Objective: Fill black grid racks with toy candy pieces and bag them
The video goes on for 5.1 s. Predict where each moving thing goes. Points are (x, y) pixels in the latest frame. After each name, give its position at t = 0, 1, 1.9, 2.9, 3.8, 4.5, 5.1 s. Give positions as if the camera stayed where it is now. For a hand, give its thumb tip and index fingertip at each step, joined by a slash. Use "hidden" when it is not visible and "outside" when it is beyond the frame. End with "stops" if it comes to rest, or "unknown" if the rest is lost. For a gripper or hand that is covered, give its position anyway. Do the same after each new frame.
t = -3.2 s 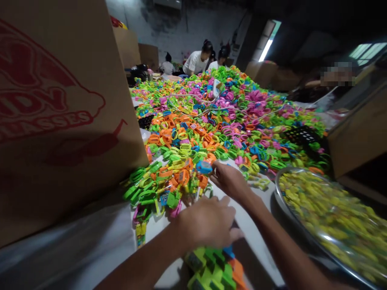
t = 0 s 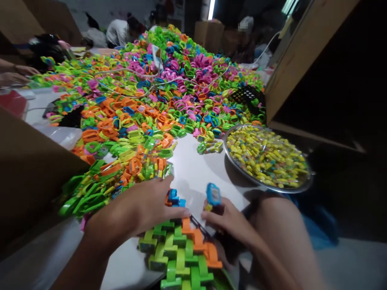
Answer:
black grid rack filled with toy candies: (180, 246) (177, 243) (178, 241) (173, 245) (172, 245) (151, 211) (166, 235)
blue toy watch candy: (213, 195) (191, 209) hidden hidden hidden hidden hidden
yellow toy watch candy: (216, 147) (216, 147) (210, 180) (228, 211) (204, 229) hidden hidden
green toy watch candy: (201, 148) (201, 148) (201, 148) (201, 148) (201, 148) (201, 148) (221, 186)
left hand: (186, 210)/(174, 192) (200, 215)/(185, 193) (205, 199)/(192, 195) (201, 201)/(192, 206) (199, 205)/(188, 213) (214, 236)/(198, 229) (212, 224)/(201, 228)
right hand: (200, 211)/(206, 212) (191, 227)/(183, 225) (211, 190)/(216, 190) (206, 217)/(210, 219) (201, 239)/(192, 238) (211, 156)/(204, 150) (209, 192)/(212, 192)

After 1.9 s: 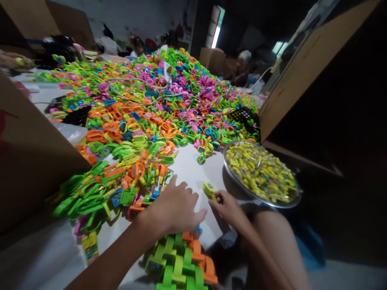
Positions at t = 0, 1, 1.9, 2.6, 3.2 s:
black grid rack filled with toy candies: (178, 251) (174, 255) (173, 255) (152, 218) (166, 245)
yellow toy watch candy: (209, 191) (228, 222) (203, 240) hidden hidden
green toy watch candy: (201, 159) (201, 159) (201, 159) (201, 159) (220, 198)
left hand: (207, 209)/(193, 205) (203, 211)/(193, 216) (201, 215)/(189, 223) (216, 247)/(198, 240) (213, 234)/(201, 239)
right hand: (210, 201)/(215, 202) (207, 228)/(209, 230) (201, 251)/(191, 250) (211, 167)/(205, 162) (208, 203)/(211, 203)

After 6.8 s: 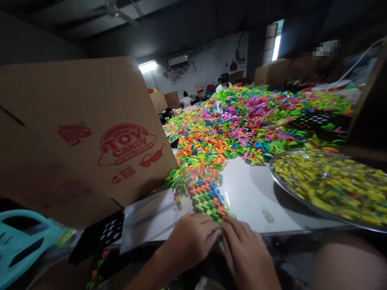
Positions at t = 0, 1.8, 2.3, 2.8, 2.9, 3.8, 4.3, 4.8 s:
black grid rack filled with toy candies: (209, 205) (213, 211) (213, 232) (211, 270) (210, 270) (212, 271) (213, 262) (214, 263)
clear plastic bag: (203, 189) (201, 181) (206, 193) (208, 219) (206, 216) (205, 218) (204, 211) (207, 216)
left hand: (217, 230)/(216, 235) (180, 192)/(184, 198) (190, 205)/(195, 209) (187, 228)/(197, 233) (188, 223)/(197, 233) (192, 249)/(187, 266) (187, 231)/(191, 229) (178, 270)/(189, 257)
right hand: (231, 235)/(220, 222) (217, 175)/(213, 182) (229, 199)/(216, 205) (235, 226)/(222, 233) (230, 219)/(220, 233) (234, 249)/(234, 258) (229, 224)/(227, 232) (240, 259)/(235, 247)

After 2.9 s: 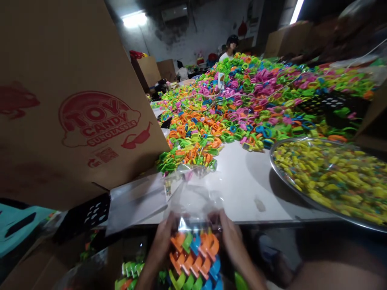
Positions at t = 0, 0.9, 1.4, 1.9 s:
left hand: (175, 214)/(185, 221) (178, 236)/(173, 249) (173, 221)/(178, 219) (162, 258)/(173, 249)
right hand: (221, 211)/(209, 221) (221, 235)/(220, 242) (218, 216)/(216, 222) (227, 253)/(223, 242)

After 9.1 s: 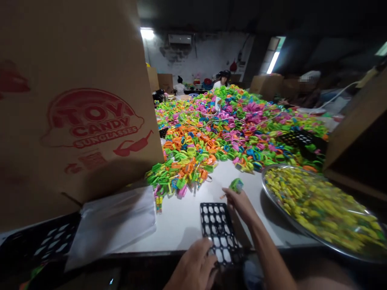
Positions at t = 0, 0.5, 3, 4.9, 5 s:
black grid rack: (218, 232) (224, 230) (226, 215) (222, 218) (223, 221)
green toy watch candy: (236, 186) (224, 196) (238, 282) hidden (263, 244)
left hand: (214, 271)/(214, 261) (238, 265)/(239, 241) (232, 261)/(242, 265) (237, 263)/(243, 235) (237, 268)/(241, 232)
right hand: (219, 186)/(224, 194) (210, 196)/(213, 202) outside unknown

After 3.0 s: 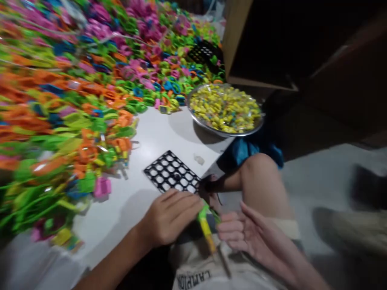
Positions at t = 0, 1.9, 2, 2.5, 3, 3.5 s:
black grid rack: (173, 177) (173, 177) (176, 178) (180, 182) (186, 183) (183, 179)
green toy watch candy: (207, 217) hidden (214, 177) (158, 156) (156, 165) (158, 161)
left hand: (197, 217)/(206, 209) (202, 204)/(196, 177) (203, 207)/(194, 175) (202, 200)/(195, 177) (206, 199)/(200, 178) (201, 200)/(195, 183)

